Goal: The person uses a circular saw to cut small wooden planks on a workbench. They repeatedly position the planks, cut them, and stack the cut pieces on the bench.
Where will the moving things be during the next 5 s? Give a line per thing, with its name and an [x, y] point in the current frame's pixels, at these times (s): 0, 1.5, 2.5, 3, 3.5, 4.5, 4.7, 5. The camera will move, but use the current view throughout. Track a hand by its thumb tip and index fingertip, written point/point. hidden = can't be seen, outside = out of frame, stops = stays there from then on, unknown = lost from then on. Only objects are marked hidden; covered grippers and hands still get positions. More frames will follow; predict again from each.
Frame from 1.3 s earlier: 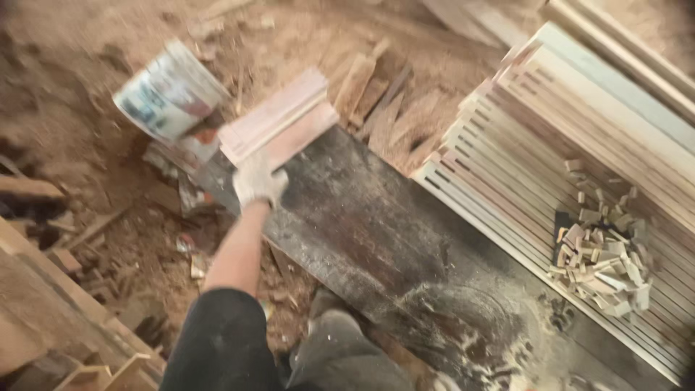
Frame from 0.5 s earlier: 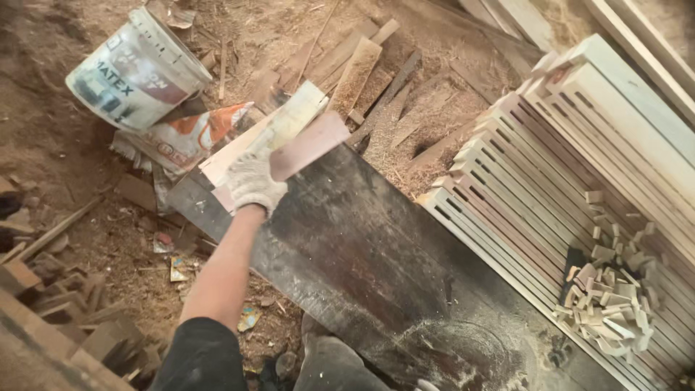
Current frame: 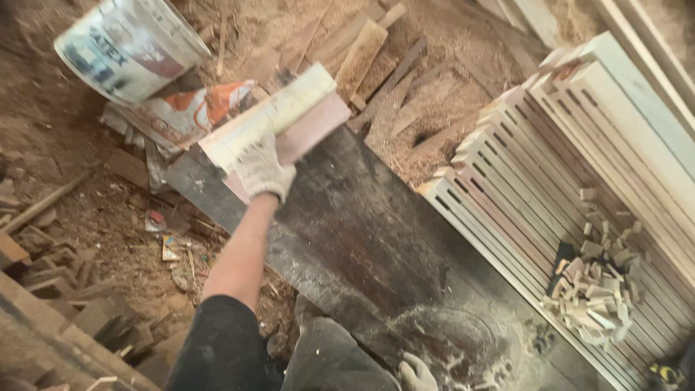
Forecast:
short pink wooden planks: [289, 146] [370, 153] [456, 386] [448, 373] [443, 367] [450, 368] stops
short pale yellow planks: [268, 117] [318, 107] hidden hidden hidden hidden hidden hidden
left hand: [291, 168]/[268, 135] [350, 182]/[337, 136] [440, 390]/[454, 366] outside/[457, 356] [419, 389]/[454, 355] [423, 384]/[459, 356] [431, 378]/[466, 358] [424, 387]/[459, 354]
right hand: [395, 353]/[401, 344] [431, 372]/[435, 363] outside outside outside outside outside outside

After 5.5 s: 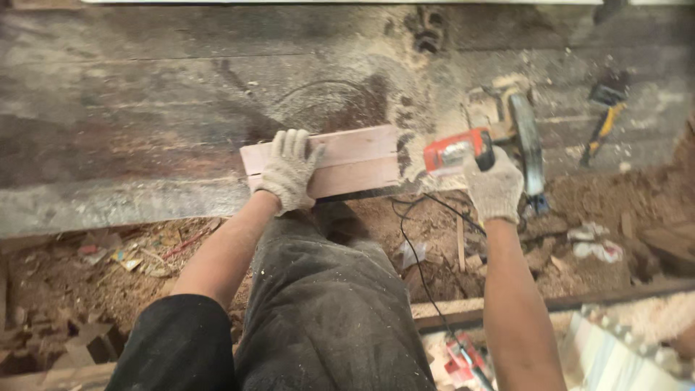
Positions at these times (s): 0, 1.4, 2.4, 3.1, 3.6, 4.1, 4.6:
short pink wooden planks: [323, 165] [309, 168] [307, 168] stops
red circular saw: [491, 146] [365, 220] [364, 208] [362, 195] [359, 185] [355, 172] [355, 157]
left hand: [310, 205]/[316, 140] [305, 205]/[312, 149] [302, 205]/[311, 148] [309, 206]/[309, 148] [304, 188]/[311, 149] stops
right hand: [471, 151]/[480, 151] [376, 246]/[376, 248] [370, 238]/[372, 232] [367, 229]/[368, 226] [364, 220]/[365, 219] [357, 203]/[360, 198] [355, 184]/[358, 182]

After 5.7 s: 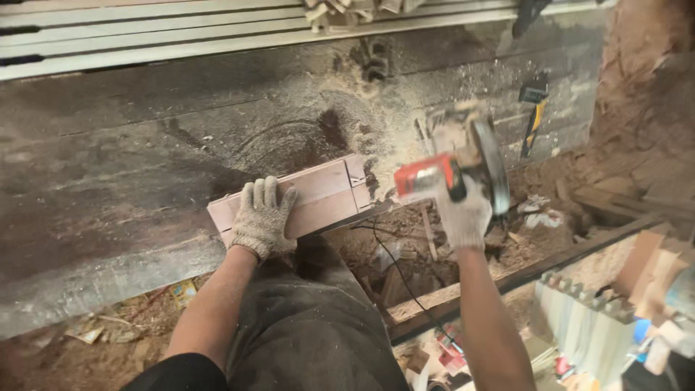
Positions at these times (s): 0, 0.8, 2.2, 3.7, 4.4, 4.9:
small pink wood offcuts: [359, 180] [351, 183] [364, 74] stops
left hand: [291, 248]/[290, 192] [286, 250]/[281, 190] [288, 247]/[281, 186] [326, 177]/[301, 181] [294, 241]/[313, 183] [289, 242]/[299, 181]
right hand: [442, 185]/[454, 181] [348, 197]/[362, 184] [357, 207]/[360, 202] [301, 237]/[309, 213] [347, 191]/[352, 180] [372, 188]/[369, 186]

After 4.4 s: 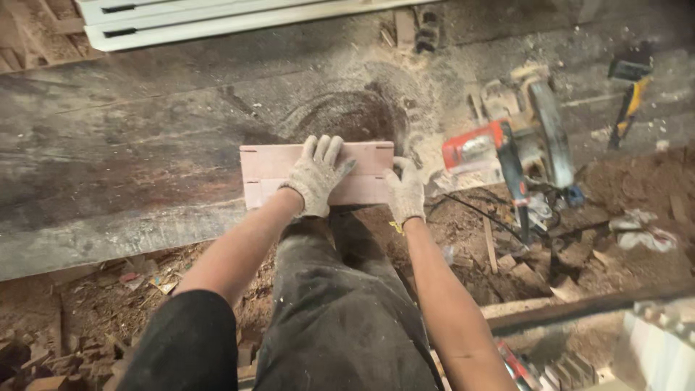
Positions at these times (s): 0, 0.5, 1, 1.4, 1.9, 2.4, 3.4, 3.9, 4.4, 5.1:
short pink wooden planks: [317, 175] [323, 176] [318, 174] [323, 176] [322, 169] [344, 179] [331, 179] [330, 181] [327, 177] [324, 179]
red circular saw: [509, 139] [509, 139] [509, 139] [509, 139] [468, 132] [496, 159] [363, 227] [354, 221] [348, 211] [346, 197]
left hand: [326, 211]/[351, 157] [321, 211]/[338, 153] [319, 210]/[337, 152] [322, 212]/[340, 156] [329, 207]/[332, 146] [326, 215]/[341, 161] [323, 216]/[328, 163] stops
right hand: [389, 172]/[396, 161] [417, 173]/[414, 171] [414, 173]/[404, 179] [413, 178]/[407, 178] [483, 175]/[500, 161] [493, 171]/[507, 162] [393, 260]/[393, 263] [387, 258]/[388, 257] [384, 256]/[386, 254] [381, 247]/[384, 243]

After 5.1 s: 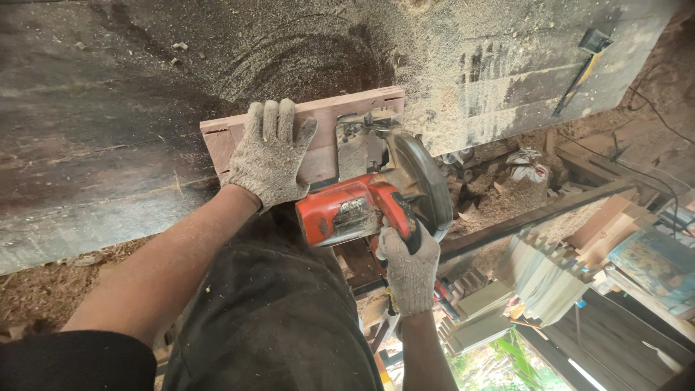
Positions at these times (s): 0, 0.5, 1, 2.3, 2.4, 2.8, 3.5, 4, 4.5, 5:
short pink wooden planks: [305, 141] [305, 142] [297, 142] [299, 146] [298, 145] [304, 146] [325, 124] [322, 127] [322, 137] [319, 136]
red circular saw: [378, 190] [379, 182] [374, 172] [376, 139] [376, 134] [383, 111] [466, 159] [501, 127] [520, 134] [520, 134]
left hand: [301, 187]/[308, 120] [308, 185]/[308, 119] [301, 170]/[309, 121] [306, 172]/[307, 122] [307, 173]/[308, 123] [306, 183]/[306, 127] [313, 168]/[317, 102] [311, 176]/[309, 109] [314, 175]/[309, 109] [313, 181]/[312, 116]
right hand: [389, 231]/[387, 224] [389, 224]/[387, 219] [390, 216]/[388, 209] [394, 190]/[391, 181] [394, 187]/[392, 181] [396, 158]/[396, 150] [458, 186]/[464, 182] [468, 138]/[479, 135] [378, 145]/[396, 136] [388, 114]/[402, 98]

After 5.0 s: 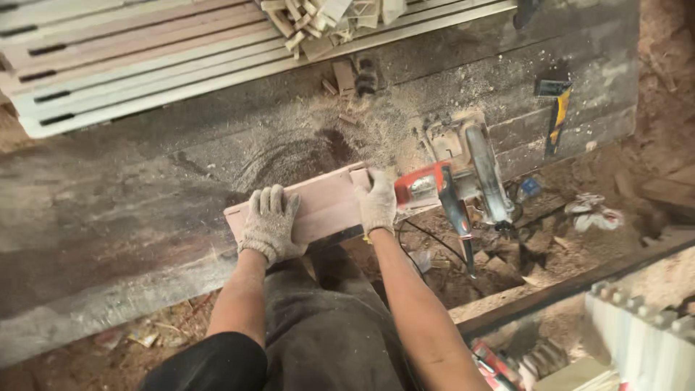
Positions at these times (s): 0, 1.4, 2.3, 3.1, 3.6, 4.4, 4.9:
small pink wood offcuts: [343, 76] [322, 82] hidden hidden hidden hidden hidden
left hand: [302, 247]/[293, 197] [300, 246]/[294, 190] [300, 239]/[265, 190] [248, 237]/[238, 226] [234, 232]/[232, 211] [244, 247]/[240, 233] [241, 241]/[232, 228]
right hand: [360, 181]/[369, 166] [317, 103]/[323, 98] [356, 182]/[361, 168] [366, 191]/[377, 179] [357, 176]/[367, 175] [369, 204]/[375, 186] [368, 199]/[370, 181]

